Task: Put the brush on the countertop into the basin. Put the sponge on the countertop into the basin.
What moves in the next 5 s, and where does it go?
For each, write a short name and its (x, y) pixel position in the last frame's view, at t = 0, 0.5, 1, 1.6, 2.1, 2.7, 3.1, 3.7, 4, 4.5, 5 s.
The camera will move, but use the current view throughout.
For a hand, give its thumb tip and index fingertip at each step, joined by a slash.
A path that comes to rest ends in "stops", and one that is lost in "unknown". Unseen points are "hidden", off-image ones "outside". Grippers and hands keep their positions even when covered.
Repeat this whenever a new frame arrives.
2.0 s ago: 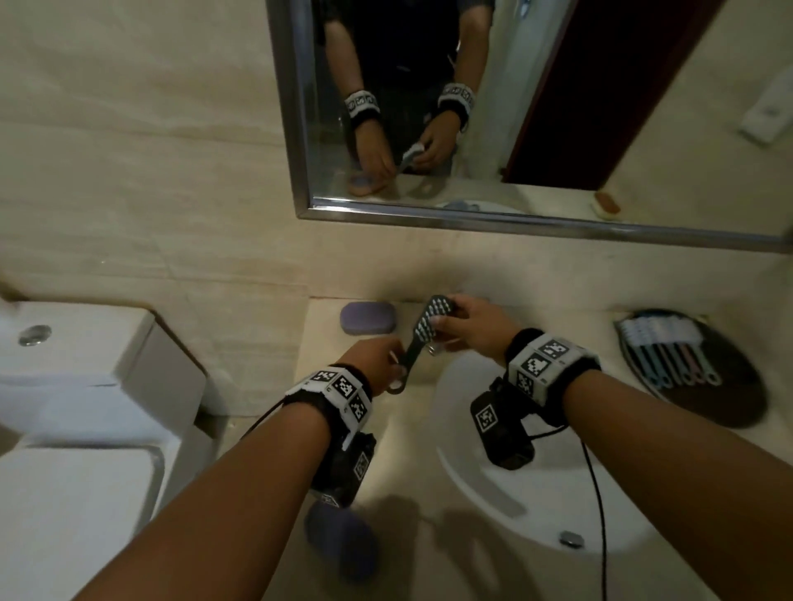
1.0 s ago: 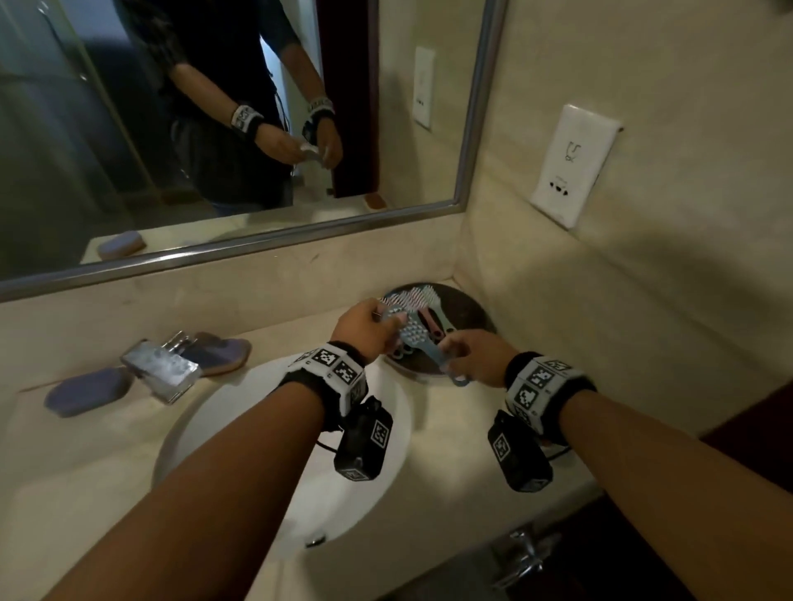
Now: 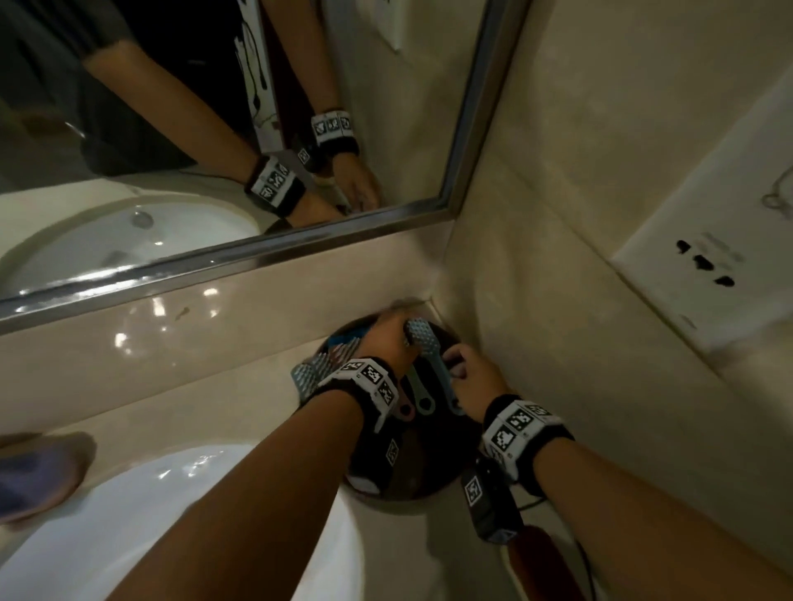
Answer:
orange and cream sponge: (541, 568) (541, 568) (541, 568) (541, 568) (536, 567) (529, 557) (528, 553) (413, 501) (382, 468) (393, 450) (398, 464)
left hand: (421, 340)/(419, 324) (413, 338)/(412, 316) (407, 357)/(403, 318) (409, 512)/(403, 428) outside/(537, 540) (507, 583)/(536, 524) (518, 585)/(523, 522) (399, 566)/(375, 491) (354, 522)/(340, 464) (374, 490)/(359, 438) (374, 489)/(351, 435)
right hand: (459, 377)/(444, 363) (449, 370)/(434, 355) (446, 369)/(438, 353) (476, 480)/(470, 442) outside/(563, 574) outside/(563, 562) outside/(556, 557) (437, 563)/(423, 484) (407, 498)/(393, 434) (406, 467)/(406, 415) (420, 468)/(410, 414)

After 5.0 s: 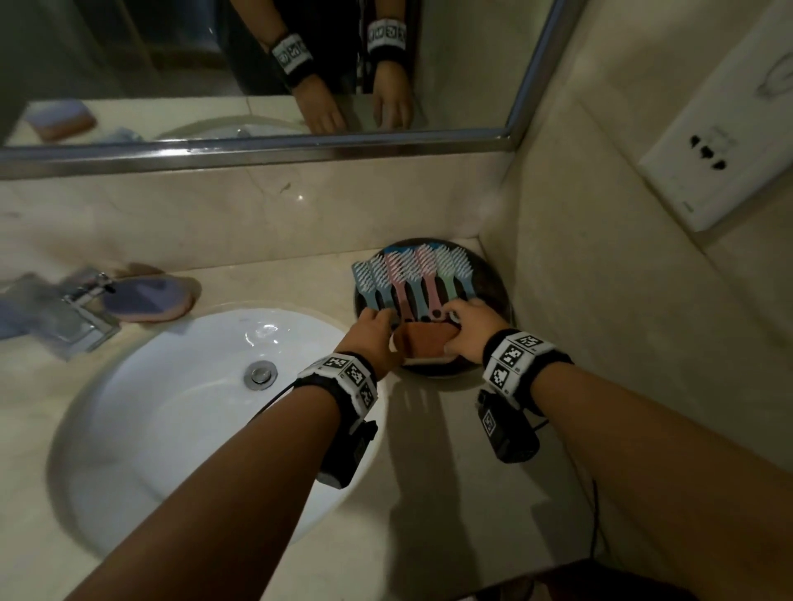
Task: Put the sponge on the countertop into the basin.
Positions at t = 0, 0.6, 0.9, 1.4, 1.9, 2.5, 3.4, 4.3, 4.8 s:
orange and cream sponge: (428, 341) hidden hidden hidden hidden (155, 531) hidden (438, 328) (429, 331)
purple oval sponge: hidden outside outside outside outside outside (421, 392) (478, 322) (467, 332)
left hand: (406, 351)/(394, 312) (153, 386)/(99, 319) outside outside outside outside (406, 411)/(400, 349) (444, 345)/(430, 313) (430, 345)/(423, 313)
right hand: (445, 347)/(444, 310) (231, 340)/(221, 277) outside outside outside outside (418, 424)/(425, 346) (488, 336)/(481, 304) (474, 351)/(463, 309)

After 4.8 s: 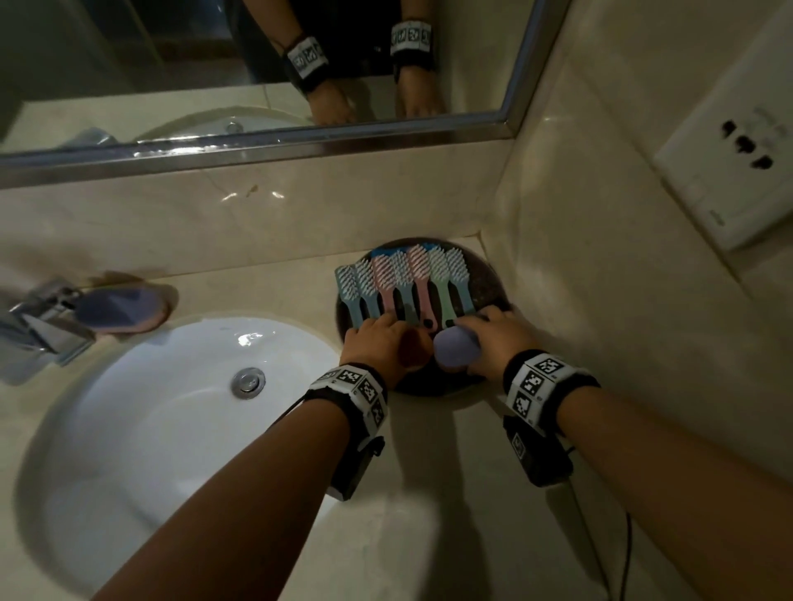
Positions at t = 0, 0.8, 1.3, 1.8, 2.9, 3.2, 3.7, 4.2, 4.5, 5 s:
orange and cream sponge: (414, 347) (386, 354) stops
purple oval sponge: outside outside outside outside outside outside outside (75, 383) (233, 367) (360, 331)
purple and pink sponge: (121, 310) (121, 310) (121, 310) (121, 310) (131, 307) (141, 310) (28, 346) (257, 360) (385, 330) (453, 311)
left hand: (416, 362)/(410, 325) (181, 338)/(141, 263) outside outside outside outside outside (82, 436)/(82, 332) (241, 418)/(231, 324) (357, 374)/(352, 297)
right hand: (465, 368)/(456, 320) (257, 329)/(265, 253) outside (35, 356)/(66, 292) (92, 328)/(113, 297) (99, 344)/(151, 310) outside/(49, 309) (193, 442)/(279, 336) (370, 394)/(407, 308) (455, 348)/(460, 287)

